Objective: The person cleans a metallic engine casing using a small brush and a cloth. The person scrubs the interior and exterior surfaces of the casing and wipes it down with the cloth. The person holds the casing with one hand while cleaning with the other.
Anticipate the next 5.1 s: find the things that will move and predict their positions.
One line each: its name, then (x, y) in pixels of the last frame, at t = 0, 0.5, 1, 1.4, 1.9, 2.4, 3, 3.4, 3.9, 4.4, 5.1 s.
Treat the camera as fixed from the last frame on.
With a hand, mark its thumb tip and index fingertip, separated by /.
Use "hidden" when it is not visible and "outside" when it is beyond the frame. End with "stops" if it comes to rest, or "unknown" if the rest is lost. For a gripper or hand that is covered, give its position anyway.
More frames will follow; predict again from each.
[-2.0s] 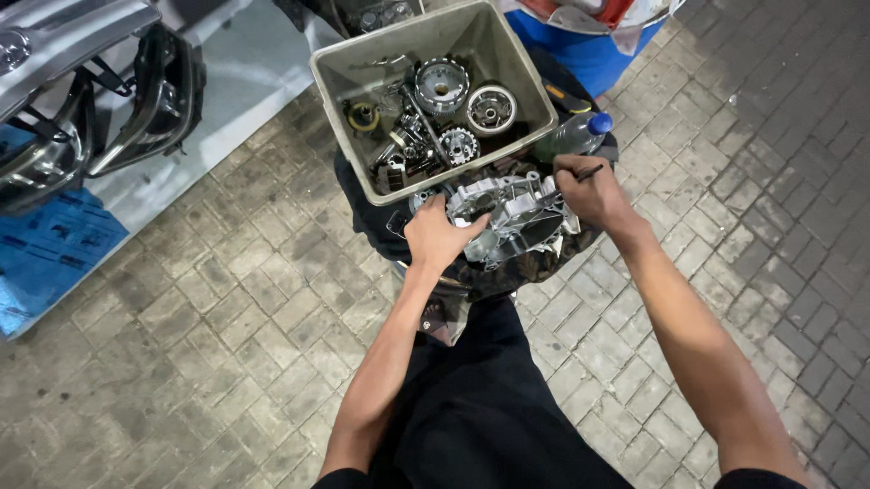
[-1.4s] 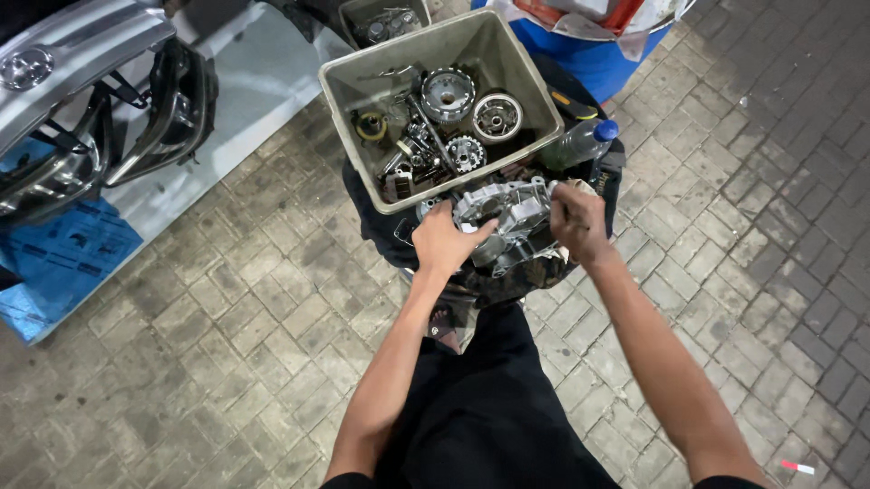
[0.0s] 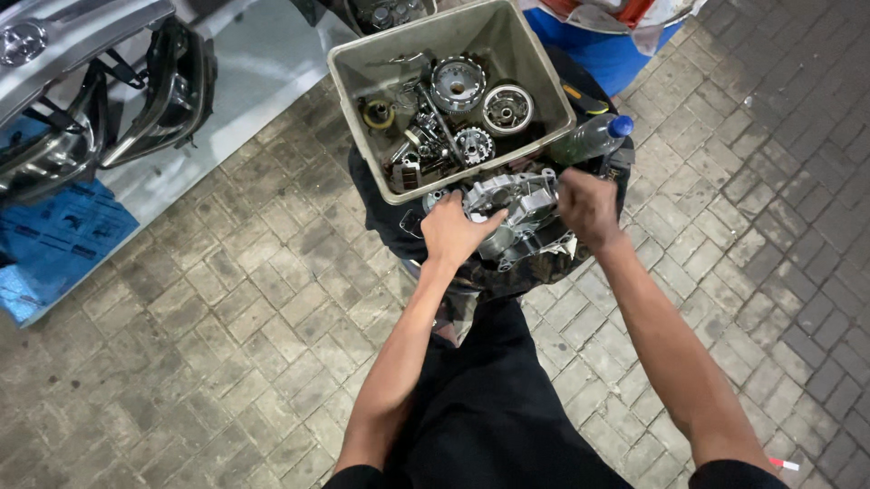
small thin brush: (568, 204) (579, 200) (560, 151) (581, 189) (582, 206) (569, 219) (564, 208) (584, 219) (580, 213) (564, 209) (593, 191)
right hand: (561, 187)/(563, 198) (565, 184)/(567, 193) (543, 163)/(535, 159) (580, 177)/(569, 184) (575, 190)/(564, 191) (566, 190)/(554, 196) (574, 190)/(560, 193) (581, 193)/(567, 199) (573, 186)/(560, 191) (564, 181)/(551, 194) (585, 172)/(573, 181)

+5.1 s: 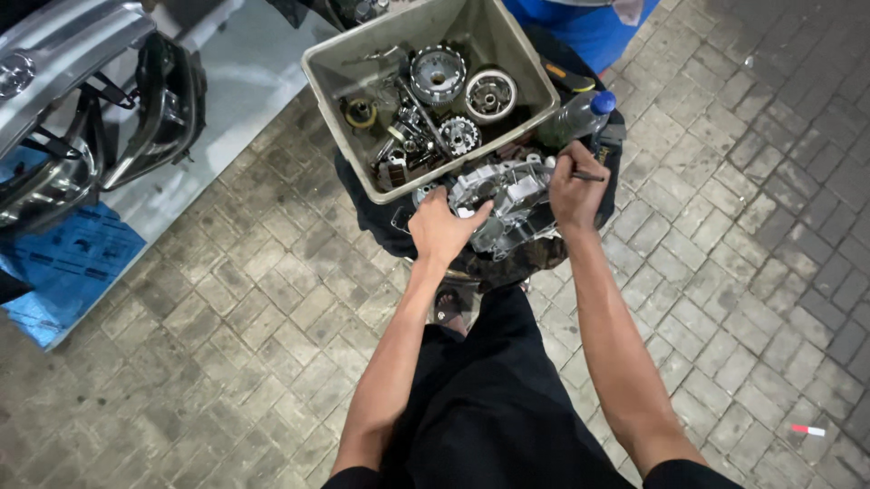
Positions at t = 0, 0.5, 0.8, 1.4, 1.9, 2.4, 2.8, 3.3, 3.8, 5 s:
small thin brush: (579, 174) (575, 143) (576, 135) (580, 141) (587, 138) (592, 164) (579, 185) (589, 200) (543, 261) (569, 262)
left hand: (492, 210)/(451, 203) (493, 214)/(449, 202) (494, 214)/(451, 200) (494, 216)/(453, 205) (494, 212)/(452, 201) (490, 212)/(451, 206) (449, 198)/(453, 211) (444, 213)/(445, 200) (434, 221)/(427, 204) (431, 225)/(425, 212)
right hand: (570, 155)/(558, 165) (559, 140)/(551, 150) (559, 133)/(554, 142) (560, 157)/(554, 166) (565, 145)/(558, 150) (577, 145)/(561, 147) (581, 151)/(559, 151) (600, 163)/(583, 150) (523, 247)/(527, 241) (561, 256)/(559, 249)

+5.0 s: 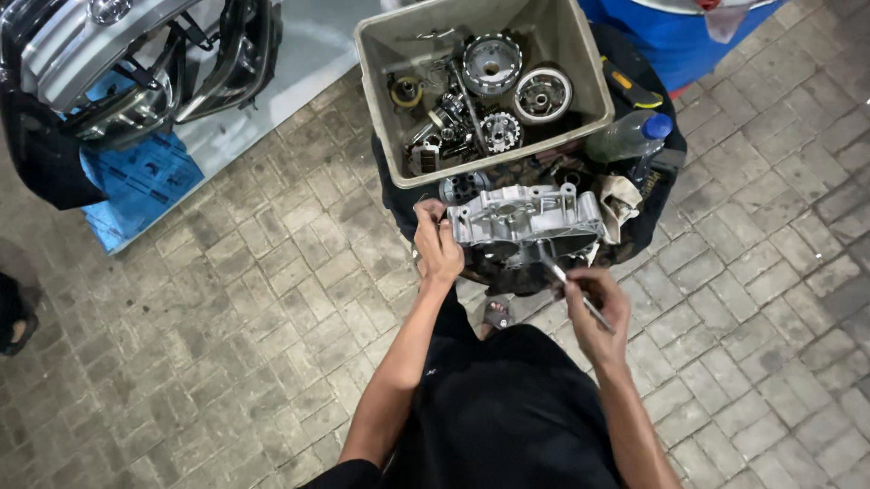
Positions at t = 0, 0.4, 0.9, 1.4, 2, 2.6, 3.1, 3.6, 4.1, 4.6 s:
small thin brush: (574, 289) (532, 254) (531, 241) (521, 258) (526, 255) (529, 249) (551, 280) (527, 267) (519, 256) (527, 243)
left hand: (443, 221)/(440, 207) (442, 222)/(438, 207) (445, 220)/(439, 206) (445, 224)/(438, 215) (443, 226)/(438, 220) stops
right hand: (566, 282)/(567, 273) (524, 235)/(510, 241) (523, 224)/(510, 233) (511, 237)/(501, 247) (519, 237)/(512, 247) (522, 228)/(512, 238) (535, 267)/(529, 260) (523, 269)/(523, 263) (519, 266)/(505, 253) (520, 252)/(511, 241)

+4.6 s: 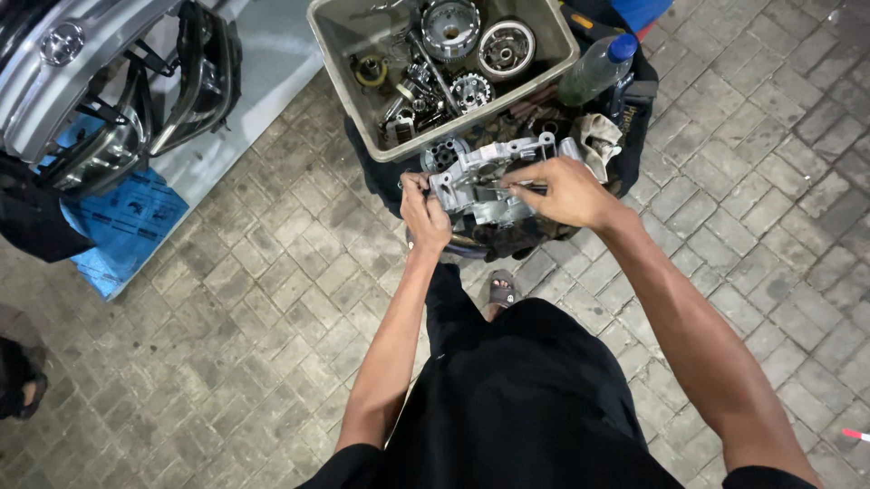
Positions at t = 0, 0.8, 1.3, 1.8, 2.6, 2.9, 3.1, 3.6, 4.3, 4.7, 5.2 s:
small thin brush: (514, 185) (507, 190) (511, 182) (511, 182) (508, 186) (508, 198) (504, 193) (496, 198) (514, 198) (493, 200) (512, 195)
right hand: (509, 195)/(499, 186) (512, 197)/(502, 192) (520, 191)/(510, 186) (512, 193)/(502, 187) (509, 195)/(501, 192) (503, 198)/(496, 187) (502, 199)/(495, 193) (493, 203)/(487, 197) (515, 205)/(512, 199) (496, 209)/(491, 201) (514, 209)/(508, 200)

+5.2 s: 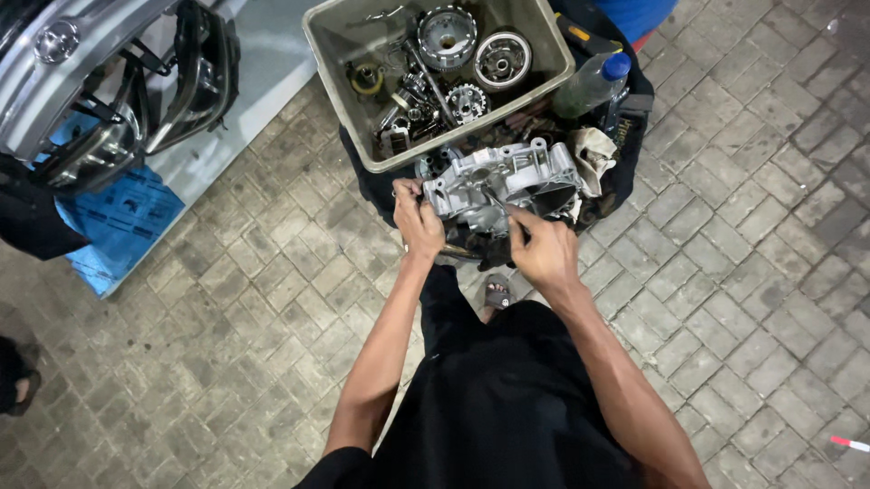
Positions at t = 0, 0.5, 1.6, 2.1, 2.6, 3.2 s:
small thin brush: (504, 209) (497, 206) (501, 198) (507, 187) (499, 197) (508, 190)
right hand: (506, 223)/(501, 213) (501, 224)/(493, 215) (499, 208)/(490, 204) (508, 205)/(501, 202) (492, 210)/(480, 203) (508, 206)/(498, 198)

